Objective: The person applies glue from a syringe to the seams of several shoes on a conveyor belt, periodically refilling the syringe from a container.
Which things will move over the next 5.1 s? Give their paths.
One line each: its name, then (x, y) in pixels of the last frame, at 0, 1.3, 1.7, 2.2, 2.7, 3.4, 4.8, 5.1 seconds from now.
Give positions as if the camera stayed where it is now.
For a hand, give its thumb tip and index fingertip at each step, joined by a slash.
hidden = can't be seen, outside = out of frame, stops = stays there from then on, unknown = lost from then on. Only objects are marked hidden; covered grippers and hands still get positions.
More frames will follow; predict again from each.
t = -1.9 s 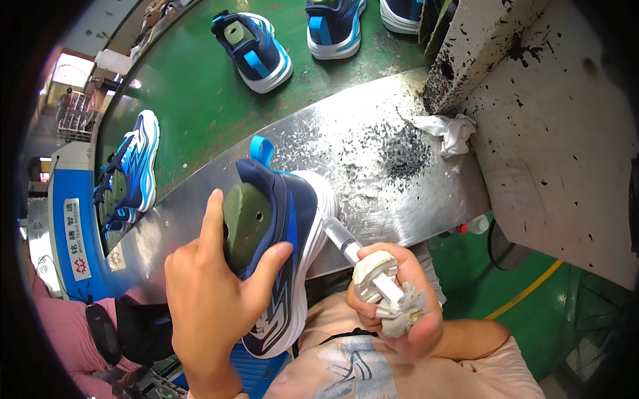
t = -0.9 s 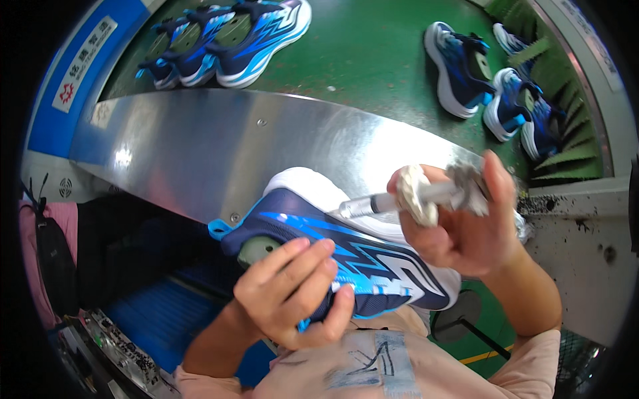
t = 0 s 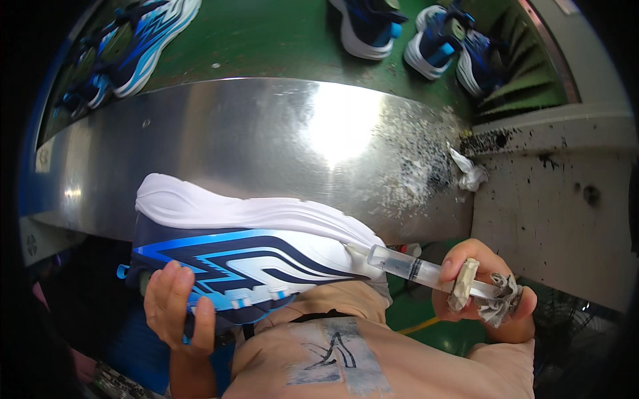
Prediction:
glue syringe with taped grip: (447, 279) (437, 258) (438, 195) (420, 203) (420, 196) (418, 229) (425, 200) (428, 202)
blue and white sneaker: (255, 254) (301, 144) outside stops
blue and white sneaker: (150, 45) (150, 45) (150, 45) (150, 45) (149, 82) (227, 155) (272, 170) (260, 173)
left hand: (220, 295)/(202, 299) (236, 126)/(234, 66) outside (98, 52)/(88, 55) (110, 98)/(101, 86) (194, 193)/(235, 137) (217, 229)/(258, 140) (214, 208)/(264, 132)
right hand: (550, 301)/(427, 266) (460, 335)/(425, 240) (400, 249)/(432, 191) (386, 254)/(418, 198) (390, 240)/(419, 189) (393, 281)/(412, 217) (399, 248)/(422, 188) (405, 247)/(424, 188)

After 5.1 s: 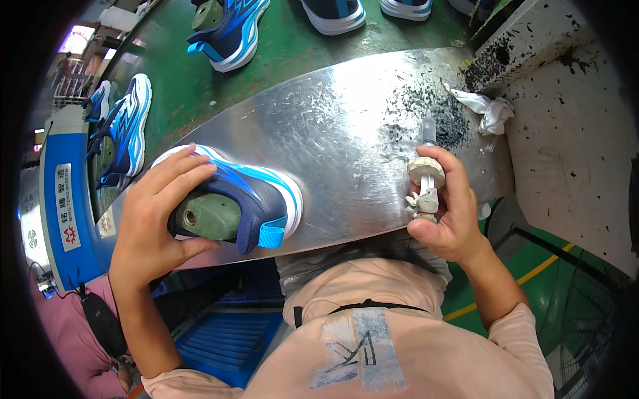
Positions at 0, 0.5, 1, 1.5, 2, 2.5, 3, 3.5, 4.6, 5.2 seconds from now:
glue syringe with taped grip: (426, 170) (426, 183) (420, 196) (420, 194) (419, 207) (117, 212) (125, 216) (138, 239) (360, 266) (374, 266)
blue and white sneaker: (232, 198) (216, 216) (209, 216) (233, 226) (242, 230) (293, 213) (324, 200) (301, 214) (230, 243) (231, 240)
left hand: (208, 235)/(211, 170) (211, 239)/(206, 180) (204, 238)/(206, 187) unknown
right hand: (402, 231)/(423, 152) (403, 244)/(423, 164) (393, 261)/(415, 179) (396, 249)/(420, 174) (403, 277)/(427, 180) (62, 152)/(111, 207) (72, 172)/(123, 212) (56, 257)/(158, 222) (488, 305)/(351, 251) (470, 305)/(359, 250)

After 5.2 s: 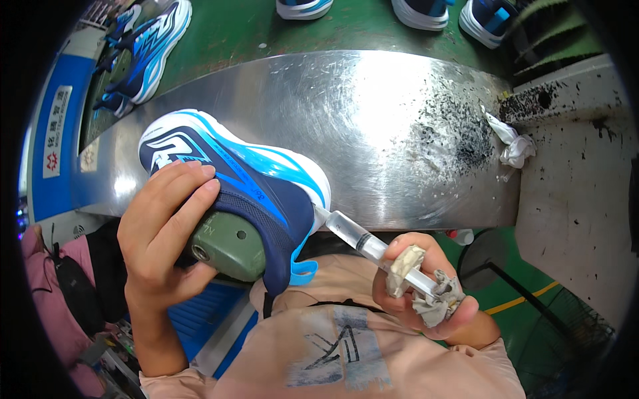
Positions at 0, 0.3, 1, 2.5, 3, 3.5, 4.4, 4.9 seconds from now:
glue syringe with taped grip: (391, 261) (411, 246) (417, 267) (291, 284) (456, 272) (441, 263) (492, 192) (451, 180)
blue and white sneaker: (240, 195) (268, 170) (316, 205) (243, 240) (244, 222) (257, 190) (190, 53) outside
left hand: (212, 240)/(211, 182) (236, 210)/(278, 134) (306, 146)/(259, 100) (234, 283)/(214, 284) (221, 266)/(176, 250) (207, 230)/(168, 172) (144, 71)/(162, 33) outside
right hand: (487, 316)/(371, 242) (502, 276)/(379, 219) (467, 351)/(392, 229) outside/(316, 258) (571, 310)/(436, 251) (510, 351)/(416, 237) (465, 288)/(479, 177) (409, 223)/(453, 172)

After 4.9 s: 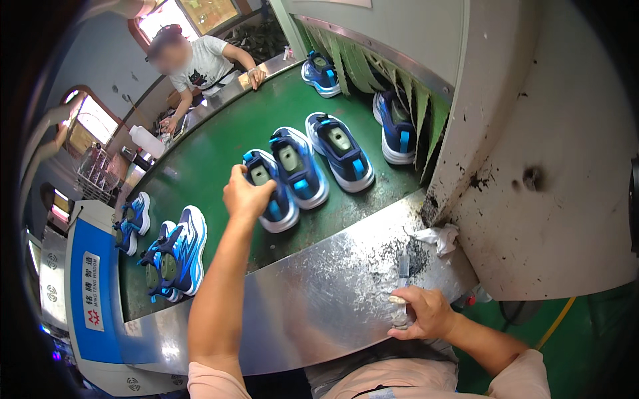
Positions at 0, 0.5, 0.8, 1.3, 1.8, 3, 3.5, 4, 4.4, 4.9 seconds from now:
glue syringe with taped grip: (401, 294) (410, 290) (415, 281) (411, 282) (436, 291) (205, 320) (191, 318) (217, 337) (293, 365) (357, 350)
blue and white sneaker: (270, 190) (280, 177) stops
blue and white sneaker: (185, 251) (183, 253) (180, 254) (218, 320) (259, 327) (278, 344) (286, 344) (286, 348) (280, 353) (276, 354)
left hand: (269, 184)/(243, 171) (172, 261)/(155, 265) (176, 258)/(165, 253) (256, 365)/(228, 340) (251, 342)/(241, 313) (296, 386)/(296, 377) outside/(271, 384) (289, 396)/(290, 384) (294, 392)/(293, 387) (277, 379)/(276, 371)
right hand: (388, 331)/(397, 291) (397, 330)/(405, 289) (404, 324)/(413, 279) (401, 320)/(409, 276) (466, 305)/(434, 279) (182, 272)/(198, 317) (160, 274)/(186, 317) (172, 327)/(231, 328) (284, 385)/(307, 358) (420, 340)/(353, 348)

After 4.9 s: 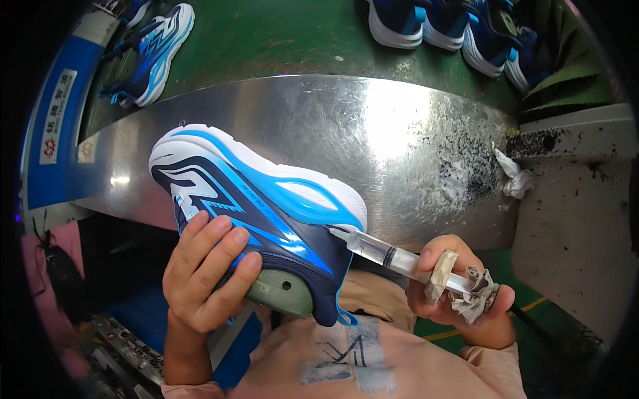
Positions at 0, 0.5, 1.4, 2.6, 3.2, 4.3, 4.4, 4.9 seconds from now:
glue syringe with taped grip: (424, 269) (434, 254) (469, 251) (267, 256) (442, 314) (457, 246) (449, 257) (475, 209)
blue and white sneaker: (260, 219) (284, 206) (383, 209) (262, 244) (271, 253) (311, 158) (303, 155) outside
left hand: (251, 268)/(257, 256) (254, 257)/(251, 206) (373, 197)/(339, 116) (262, 294)/(251, 298) (250, 286)/(224, 290) (244, 185)/(242, 108) (245, 174)/(244, 99) outside
right hand: (537, 299)/(403, 259) (513, 281)/(403, 245) (523, 301)/(431, 227) (295, 333)/(285, 234) (562, 393)/(433, 293) (497, 308)/(431, 228) (480, 328)/(427, 237) (438, 262)/(471, 195)

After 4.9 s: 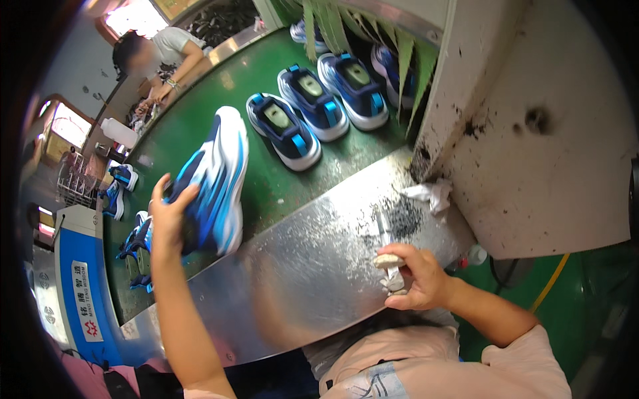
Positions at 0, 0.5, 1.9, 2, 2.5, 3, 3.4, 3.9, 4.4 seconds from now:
glue syringe with taped grip: (389, 259) (399, 261) (374, 209) (378, 212) hidden hidden hidden (382, 254) (396, 222)
blue and white sneaker: (210, 185) (235, 152) stops
blue and white sneaker: (146, 244) (146, 244) (210, 279) (212, 280) (215, 291) (210, 284) (211, 285) (210, 304) (224, 304)
left hand: (203, 197)/(182, 175) (174, 232)/(151, 230) (225, 287)/(205, 283) (226, 291)/(206, 287) (239, 310)/(214, 305) (232, 296)/(207, 293) (231, 294)/(206, 291) (277, 320)/(228, 319) (236, 316)/(215, 270)
right hand: (384, 309)/(381, 253) (388, 302)/(393, 257) (379, 228)/(371, 194) (379, 230)/(374, 190) (389, 264)/(383, 227) (381, 261)/(376, 224) (378, 257)/(369, 221) (379, 275)/(373, 241) (427, 222)/(389, 211)

